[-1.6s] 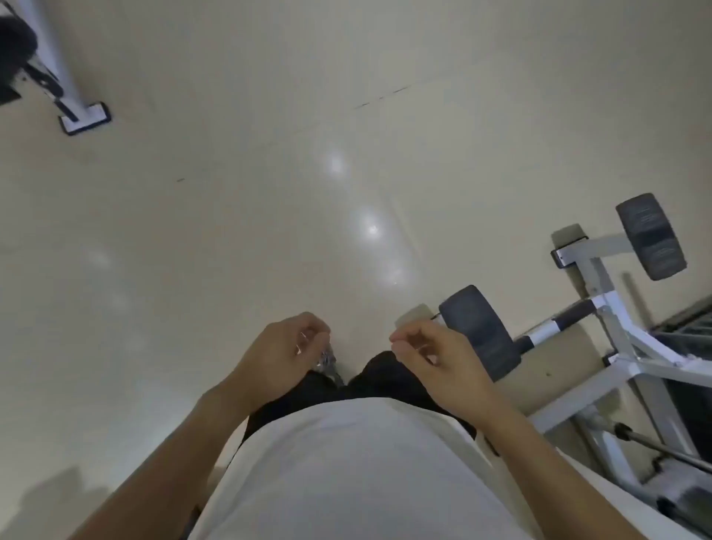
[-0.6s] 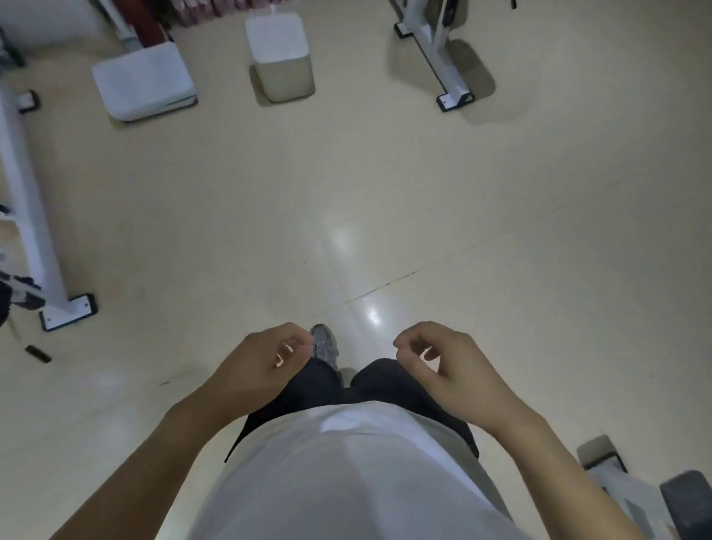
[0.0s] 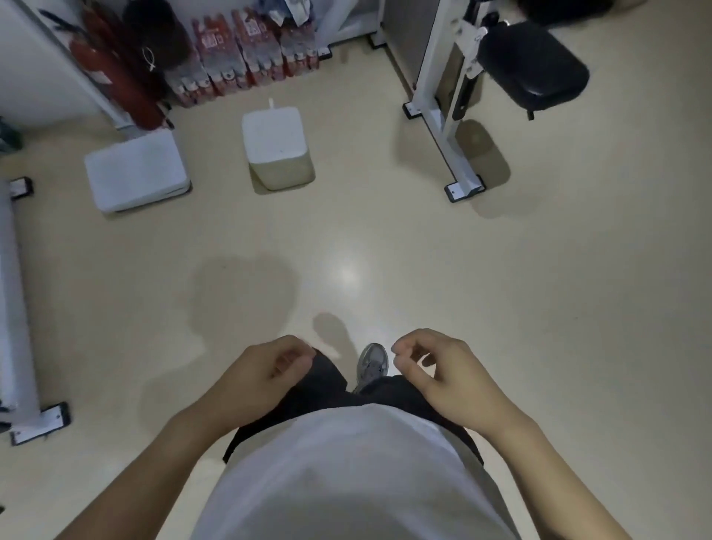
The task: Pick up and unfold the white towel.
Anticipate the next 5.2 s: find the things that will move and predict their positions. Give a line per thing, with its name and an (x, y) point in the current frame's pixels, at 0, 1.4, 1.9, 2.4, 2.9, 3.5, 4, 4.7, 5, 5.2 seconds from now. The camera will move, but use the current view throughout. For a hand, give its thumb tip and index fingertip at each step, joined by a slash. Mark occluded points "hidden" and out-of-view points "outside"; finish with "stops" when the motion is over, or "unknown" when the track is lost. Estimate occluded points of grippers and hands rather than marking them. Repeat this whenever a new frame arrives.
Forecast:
white towel: (297, 10) (297, 10) (297, 10) (296, 3) outside (248, 7) (243, 18) (232, 22) stops
left hand: (308, 360)/(316, 361) outside outside outside outside outside outside outside outside outside
right hand: (400, 359)/(395, 362) outside outside outside outside outside outside outside outside outside

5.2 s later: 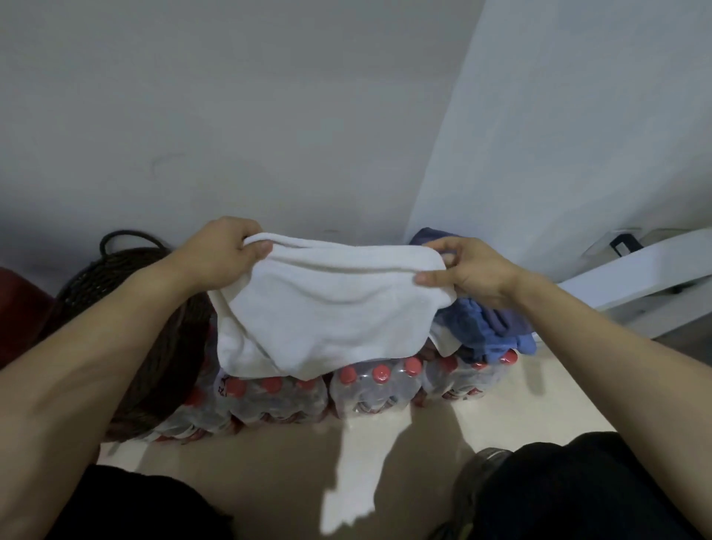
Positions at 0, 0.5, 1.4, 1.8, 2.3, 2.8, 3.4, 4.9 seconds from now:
white towel: (328, 303) (332, 327) (311, 305) (313, 317) (297, 315) (324, 348) (355, 393) (316, 355)
left hand: (268, 243)/(258, 254) (370, 267)/(351, 254) (340, 245)/(340, 254) (267, 327)/(261, 314) (248, 301)/(276, 297) (273, 339)/(285, 338) (305, 365)/(300, 374) (255, 282)/(237, 295)
right hand: (415, 280)/(413, 260) (380, 262)/(368, 246) (356, 316)/(358, 306) (350, 283)/(358, 281) (367, 310)/(359, 314) (378, 360)/(364, 349) (391, 376)/(396, 379) (381, 277)/(386, 285)

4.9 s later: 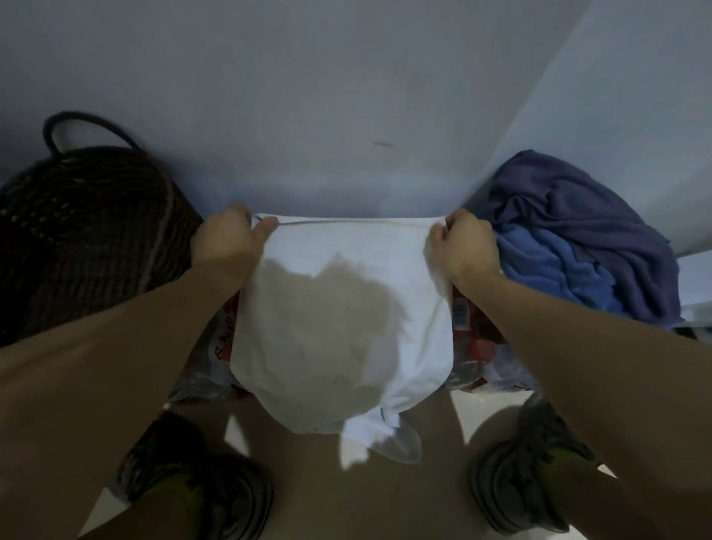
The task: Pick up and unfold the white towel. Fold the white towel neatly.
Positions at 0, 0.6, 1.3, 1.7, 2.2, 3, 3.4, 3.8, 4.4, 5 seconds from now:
white towel: (345, 321) (348, 338) (344, 331) (345, 333) (347, 351) (347, 322) (348, 319) (355, 340) (355, 367) (350, 385)
left hand: (269, 213)/(244, 229) (265, 305)/(256, 304) (270, 392)/(262, 396) (270, 389)/(264, 406) (243, 372)/(235, 388) (290, 391)/(250, 388) (289, 387)/(287, 399) (349, 349)/(318, 395) (334, 315)/(324, 249) (278, 176)/(272, 255)
right hand: (445, 222)/(449, 234) (424, 305)/(436, 291) (421, 400)/(424, 414) (414, 399)/(430, 418) (448, 392)/(462, 416) (361, 358)/(357, 347) (315, 404)/(318, 389) (313, 381)/(329, 359) (291, 358)/(332, 310) (342, 295)/(334, 283)

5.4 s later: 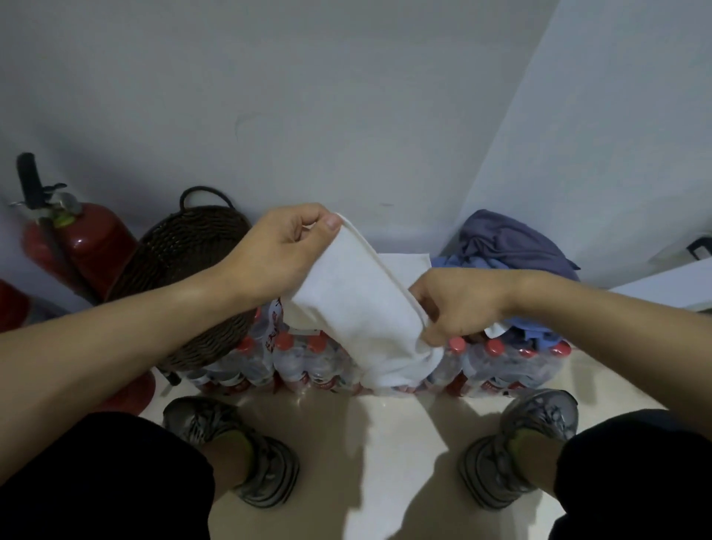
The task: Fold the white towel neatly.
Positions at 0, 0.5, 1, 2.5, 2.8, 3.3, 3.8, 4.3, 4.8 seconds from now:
white towel: (362, 306) (376, 314) (365, 307) (361, 315) (362, 314) (359, 315) (353, 319) stops
left hand: (337, 216)/(342, 244) (296, 252)/(286, 274) (297, 240)/(296, 238) (301, 248)/(295, 254) (310, 252)/(294, 246) (290, 337)/(278, 338) (280, 368)/(271, 386) (276, 376)/(272, 376) (272, 381)/(269, 384)
right hand: (424, 342)/(409, 335) (476, 287)/(467, 299) (431, 257)/(427, 261) (427, 253)/(434, 265) (424, 255)/(435, 262) (327, 253)/(320, 256) (312, 269)/(306, 251) (313, 265)/(306, 249) (300, 267)/(301, 242)

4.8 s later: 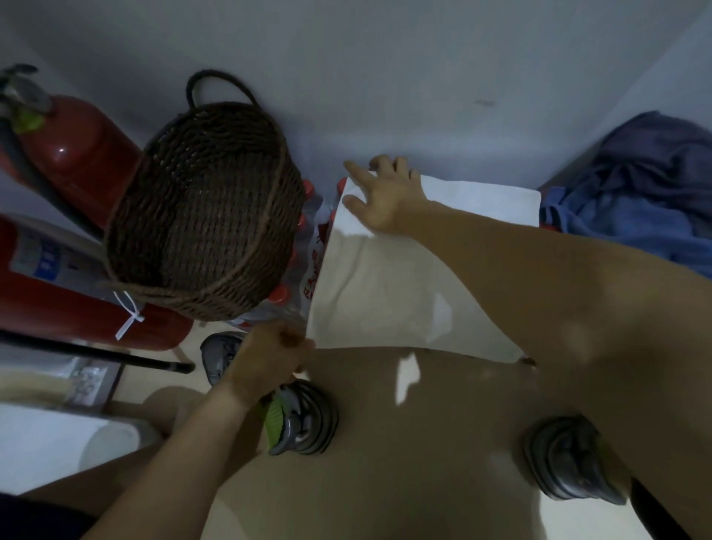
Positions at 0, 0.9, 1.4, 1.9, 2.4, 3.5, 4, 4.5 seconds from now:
white towel: (417, 273) (424, 265) (425, 266) (427, 265) (418, 260) (420, 268) (438, 283) (438, 275)
left hand: (310, 342)/(307, 346) (379, 211)/(371, 189) (430, 203)/(425, 176) (430, 204)/(425, 175) (513, 267)/(520, 228) (517, 267)/(519, 229) (543, 367)/(534, 332) (511, 299)/(511, 306)
right hand: (348, 196)/(351, 160) (505, 202)/(527, 174) (519, 200)/(521, 193) (515, 194)/(537, 189) (546, 264)/(554, 255) (514, 359)/(513, 356) (546, 320)/(554, 330) (513, 313)/(507, 284)

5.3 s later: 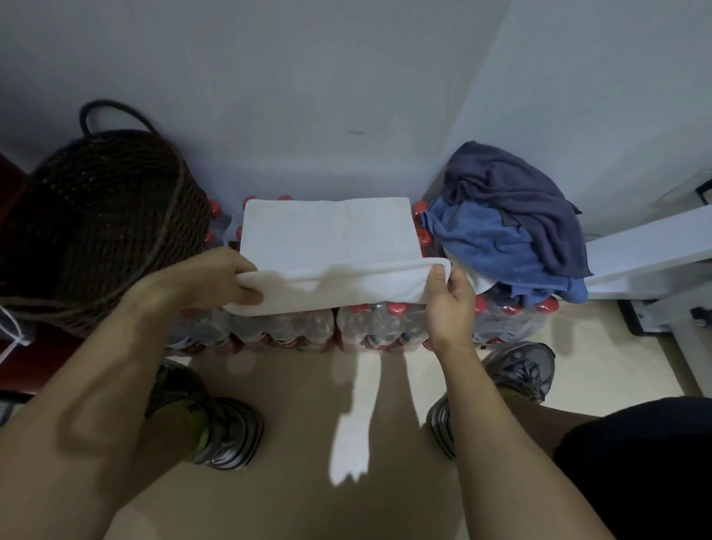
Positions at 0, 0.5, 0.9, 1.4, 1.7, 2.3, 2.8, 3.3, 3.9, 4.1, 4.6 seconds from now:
white towel: (334, 258) (335, 263) (336, 260) (336, 266) (333, 268) (338, 275) (336, 273) (346, 273) (298, 271) (285, 271) (288, 272)
left hand: (261, 299)/(257, 303) (254, 234)/(262, 242) (262, 243)/(253, 231) (248, 238)/(240, 230) (255, 241)/(240, 226) (303, 267)/(287, 241) (305, 270)/(289, 235) (312, 270)/(297, 237) (242, 245)/(240, 240) (246, 256)/(247, 280) (282, 271)/(270, 272)
right hand: (439, 264)/(425, 264) (432, 238)/(426, 251) (417, 250)/(421, 254) (429, 250)/(432, 254) (422, 254)/(427, 261) (411, 258)/(433, 282) (402, 262)/(411, 265) (435, 241)/(437, 254) (312, 223)/(320, 236) (270, 248)/(281, 259) (276, 253)/(275, 257)

